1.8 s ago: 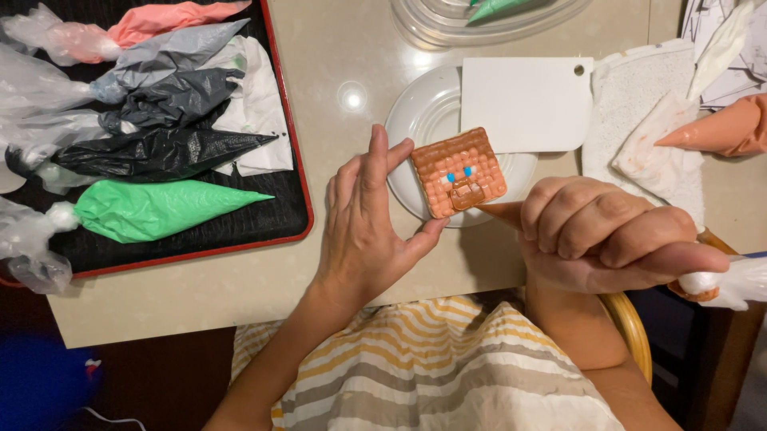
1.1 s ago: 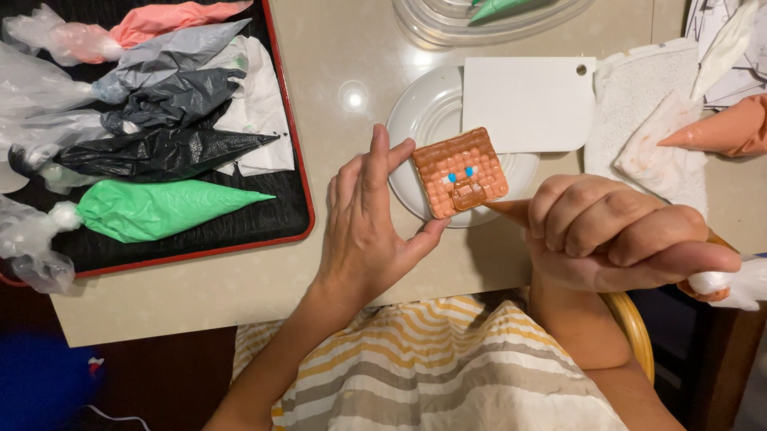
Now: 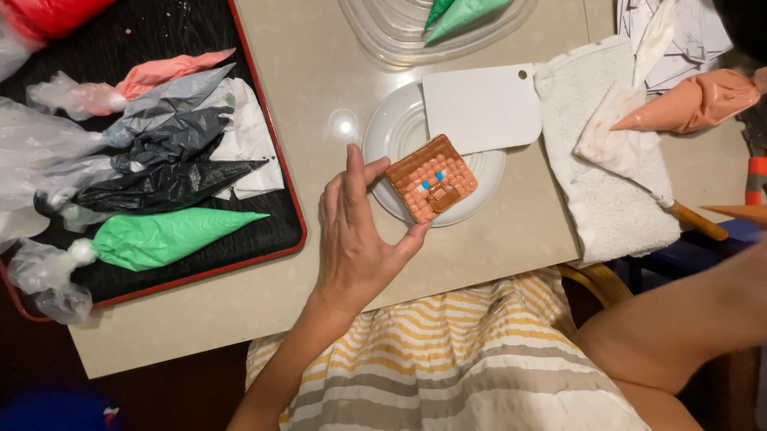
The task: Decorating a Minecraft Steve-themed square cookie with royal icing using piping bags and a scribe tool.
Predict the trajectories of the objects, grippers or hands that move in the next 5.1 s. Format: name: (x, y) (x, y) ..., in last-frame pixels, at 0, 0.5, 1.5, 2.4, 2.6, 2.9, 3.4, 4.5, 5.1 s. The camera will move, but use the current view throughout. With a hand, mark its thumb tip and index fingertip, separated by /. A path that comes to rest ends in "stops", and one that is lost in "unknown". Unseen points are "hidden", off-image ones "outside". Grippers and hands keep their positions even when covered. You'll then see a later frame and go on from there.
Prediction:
brown icing piping bag: (745, 213) (601, 159) (562, 154) (555, 158) (555, 157) (557, 157) (562, 160) (552, 176) (559, 175)
right hand: outside/(717, 207) (727, 128)/(625, 147) (683, 120)/(586, 139) (664, 123)/(575, 148) (662, 121)/(576, 148) (662, 120)/(578, 145) (676, 126)/(583, 150) (656, 145)/(572, 174) (672, 146)/(580, 172)

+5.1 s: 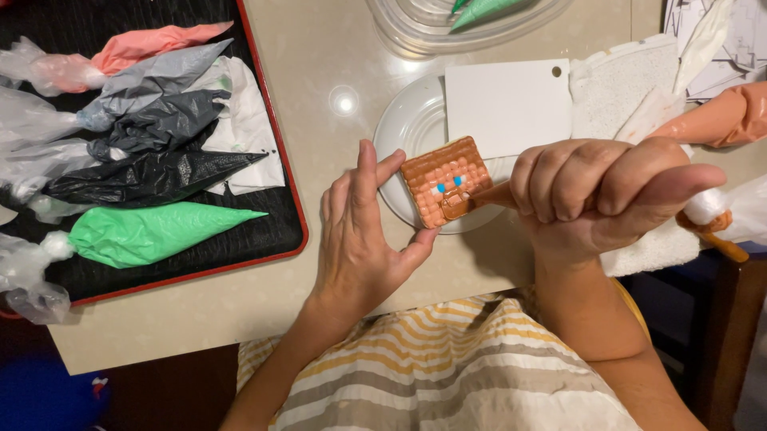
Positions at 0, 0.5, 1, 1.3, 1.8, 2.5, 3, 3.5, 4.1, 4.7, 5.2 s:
brown icing piping bag: (590, 198) (616, 198) (571, 217) (564, 204) (560, 207) (550, 207) (548, 210) (550, 218) (560, 219) (596, 208) (599, 234)
right hand: (726, 180)/(615, 198) (752, 186)/(645, 199) (713, 206)/(595, 217) (709, 192)/(590, 201) (699, 196)/(583, 201) (676, 198)/(570, 204) (670, 197)/(568, 209) (671, 204)/(570, 220) (691, 199)/(580, 216) (747, 198)/(641, 209) (756, 234)/(639, 238)

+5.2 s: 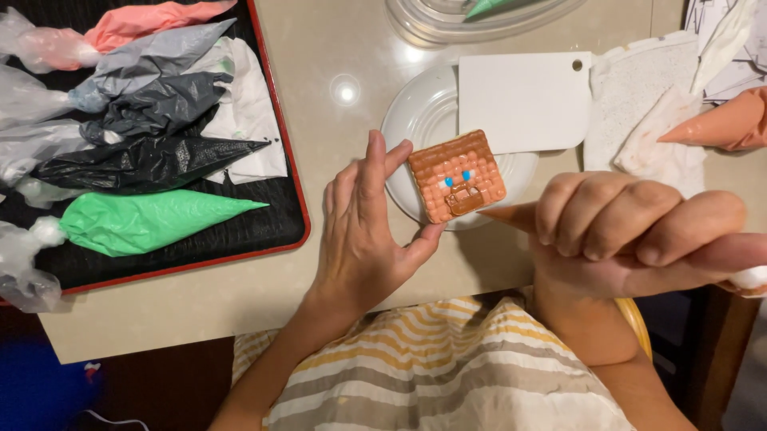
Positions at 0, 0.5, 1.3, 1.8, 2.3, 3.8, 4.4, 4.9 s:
brown icing piping bag: (617, 237) (595, 229) hidden hidden (755, 241) (590, 232) (591, 235) (593, 238)
right hand: outside/(660, 243) (764, 238)/(629, 238) unknown

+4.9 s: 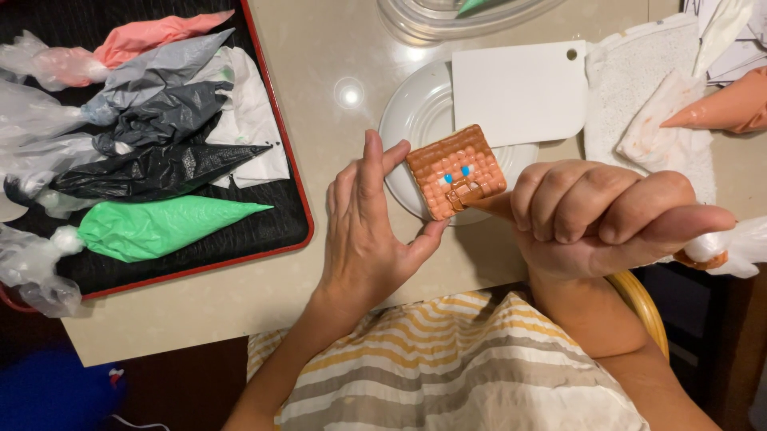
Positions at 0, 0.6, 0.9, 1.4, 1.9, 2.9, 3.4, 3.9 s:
brown icing piping bag: (592, 223) (593, 224) (616, 217) (601, 209) (600, 210) (598, 211) (601, 217) (603, 223)
right hand: (740, 218)/(618, 223) (741, 221)/(620, 226) (765, 213)/(645, 218) (754, 216)/(636, 204) (745, 216)/(630, 205) (743, 214)/(629, 205) (749, 216)/(630, 213) (754, 221)/(630, 224)

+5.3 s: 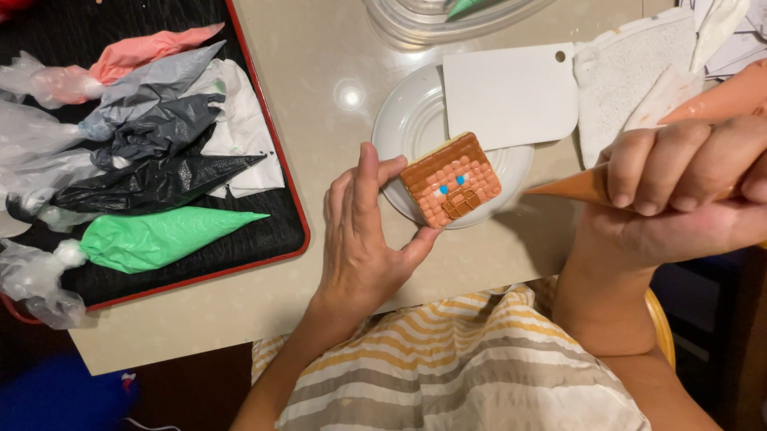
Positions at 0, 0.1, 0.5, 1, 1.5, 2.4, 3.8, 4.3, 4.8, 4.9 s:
brown icing piping bag: (659, 188) (653, 192) (630, 202) (606, 204) (593, 214) (588, 215) (605, 208) (579, 208) stops
right hand: outside/(736, 187) outside/(724, 194) outside/(682, 204) (756, 203)/(637, 199) (742, 200)/(622, 209) (735, 201)/(616, 210) (759, 196)/(639, 204) (725, 198)/(606, 204) (724, 193)/(610, 206) (726, 196)/(603, 210)

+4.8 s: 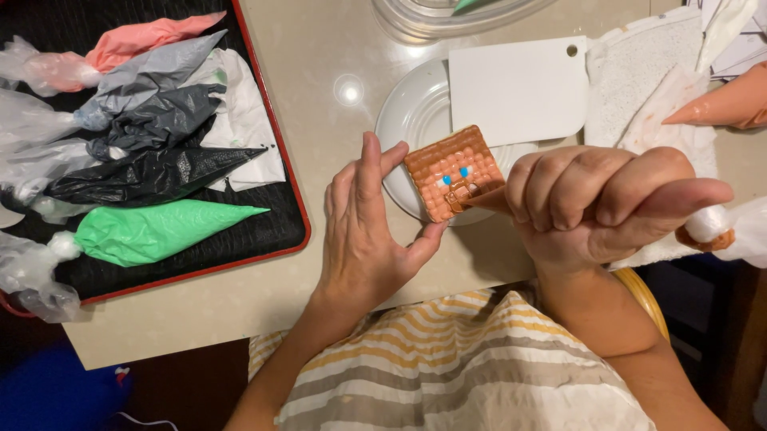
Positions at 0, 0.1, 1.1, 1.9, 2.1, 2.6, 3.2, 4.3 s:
brown icing piping bag: (585, 208) (585, 207) (590, 203) (594, 198) (593, 202) (584, 200) (594, 199) (609, 193)
right hand: (732, 192)/(616, 204) (734, 195)/(609, 207) (741, 192)/(616, 202) (739, 185)/(627, 185) (737, 186)/(625, 190) (729, 183)/(617, 191) (737, 183)/(624, 188) (764, 180)/(648, 182)

